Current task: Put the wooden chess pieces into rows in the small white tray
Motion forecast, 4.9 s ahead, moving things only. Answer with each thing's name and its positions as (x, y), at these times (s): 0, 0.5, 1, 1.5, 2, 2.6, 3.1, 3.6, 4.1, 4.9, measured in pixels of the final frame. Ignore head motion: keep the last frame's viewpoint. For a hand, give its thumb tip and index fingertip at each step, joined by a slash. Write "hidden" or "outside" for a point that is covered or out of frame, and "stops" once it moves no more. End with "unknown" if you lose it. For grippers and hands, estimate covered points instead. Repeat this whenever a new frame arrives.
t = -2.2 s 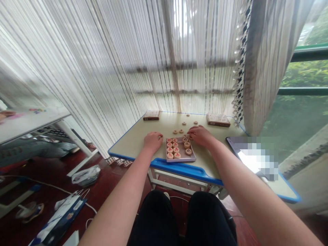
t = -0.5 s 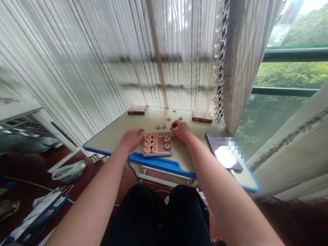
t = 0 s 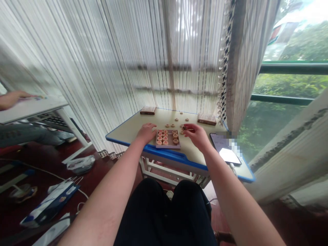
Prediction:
round wooden chess piece with black character: (183, 129) (176, 139) stops
left hand: (156, 131)/(156, 127) (166, 134)/(165, 130) (161, 131)/(159, 127) (157, 129)/(158, 127) (158, 122)/(162, 124) (167, 120)/(168, 120) (167, 121)/(167, 121) (166, 119)/(167, 118) (166, 119)/(166, 118) (164, 120)/(165, 120)
right hand: (184, 131)/(183, 125) (176, 142)/(176, 138) (176, 142)/(176, 139) (176, 142)/(177, 139) (185, 133)/(184, 130) (179, 121)/(179, 119) (186, 116)/(184, 120) (180, 112)/(180, 110) (175, 114)/(174, 116) (197, 130)/(195, 127)

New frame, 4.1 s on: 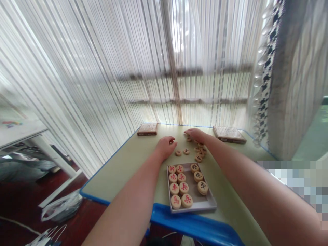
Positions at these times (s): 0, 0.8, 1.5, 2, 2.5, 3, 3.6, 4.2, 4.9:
round wooden chess piece with black character: hidden hidden hidden hidden (209, 164) (215, 170) (213, 190) (203, 209) (200, 207)
round wooden chess piece: (189, 139) (194, 150) (194, 150) (194, 150) (194, 150) (194, 150) hidden hidden hidden
left hand: (176, 142)/(175, 140) (175, 144)/(175, 142) (180, 149)/(178, 150) (182, 147)/(181, 151) (181, 147)/(178, 150) (178, 148)/(175, 149) (168, 153)/(167, 150) (173, 162)/(167, 153) (175, 165)/(168, 154)
right hand: (186, 131)/(185, 133) (230, 159)/(223, 152) (225, 160)/(216, 151) (217, 156)/(210, 153) (206, 167)/(205, 165) (215, 172)/(210, 165) (214, 195)/(209, 183) (207, 211)/(203, 204) (202, 204)/(195, 206)

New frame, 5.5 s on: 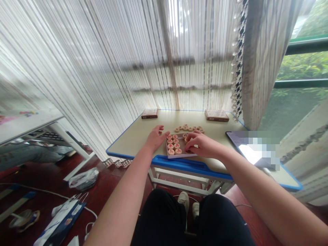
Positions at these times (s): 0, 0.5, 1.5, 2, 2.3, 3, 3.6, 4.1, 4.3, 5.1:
right hand: (190, 148)/(186, 152) (195, 146)/(187, 152) (199, 142)/(191, 145) (199, 149)/(192, 152) (195, 150)/(194, 151) (188, 150)/(194, 151) (191, 151)/(193, 150) (198, 127)/(197, 123) (197, 129)/(195, 126) (200, 128)/(200, 128)

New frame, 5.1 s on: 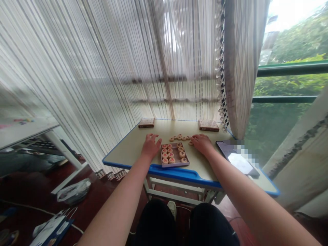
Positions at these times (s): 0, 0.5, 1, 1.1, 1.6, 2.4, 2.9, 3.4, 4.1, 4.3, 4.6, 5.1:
round wooden chess piece with black character: hidden hidden (196, 143) (196, 143) (196, 143) (195, 145) (187, 158) stops
right hand: (193, 137)/(193, 137) (190, 137)/(188, 132) (197, 141)/(194, 138) (198, 141)/(195, 140) (201, 139)/(197, 135) (195, 145)/(195, 144) (188, 162)/(186, 157) (188, 162)/(184, 157) (189, 161)/(184, 158) (189, 159)/(184, 156) (187, 141)/(183, 138) (184, 135)/(184, 136)

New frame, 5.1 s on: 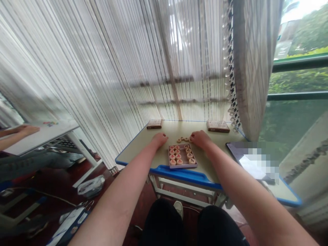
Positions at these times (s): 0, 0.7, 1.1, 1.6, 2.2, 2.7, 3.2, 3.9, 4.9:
round wooden chess piece with black character: (191, 139) (193, 138) (184, 139) (182, 149) stops
right hand: (191, 137)/(192, 137) (194, 136)/(195, 136) (184, 139)/(184, 137) (182, 152)/(182, 151) (183, 152)/(182, 152) (183, 152)/(183, 151) (182, 149)/(181, 148) (184, 140)/(185, 140) (201, 140)/(197, 135)

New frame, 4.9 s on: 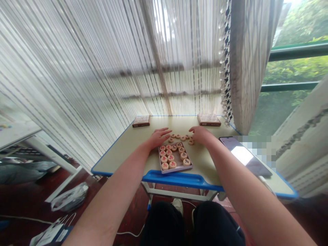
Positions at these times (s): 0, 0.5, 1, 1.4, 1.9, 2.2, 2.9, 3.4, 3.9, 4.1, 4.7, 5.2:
round wooden chess piece: (173, 136) (166, 137) (166, 136) (167, 137) (171, 134) (173, 134) (174, 130) (173, 129) (174, 132) (177, 140) (174, 147) (175, 149)
left hand: (170, 136)/(172, 132) (166, 137)/(167, 135) (166, 138)/(166, 134) (168, 139)/(167, 136) (174, 137)/(170, 133) (176, 138)/(171, 134) (175, 135)/(174, 128) (173, 134)/(173, 128) (172, 136)/(172, 130) (167, 134)/(165, 129) (165, 134)/(162, 134) (164, 134)/(162, 135)
right hand: (194, 137)/(189, 131) (186, 136)/(185, 134) (186, 135)/(186, 135) (181, 132)/(180, 132) (176, 130)/(176, 134) (175, 133)/(174, 135) (177, 129)/(176, 130) (176, 132)/(175, 128) (177, 134)/(177, 132) (177, 142)/(177, 139) (176, 149)/(174, 146) (176, 144)/(174, 140)

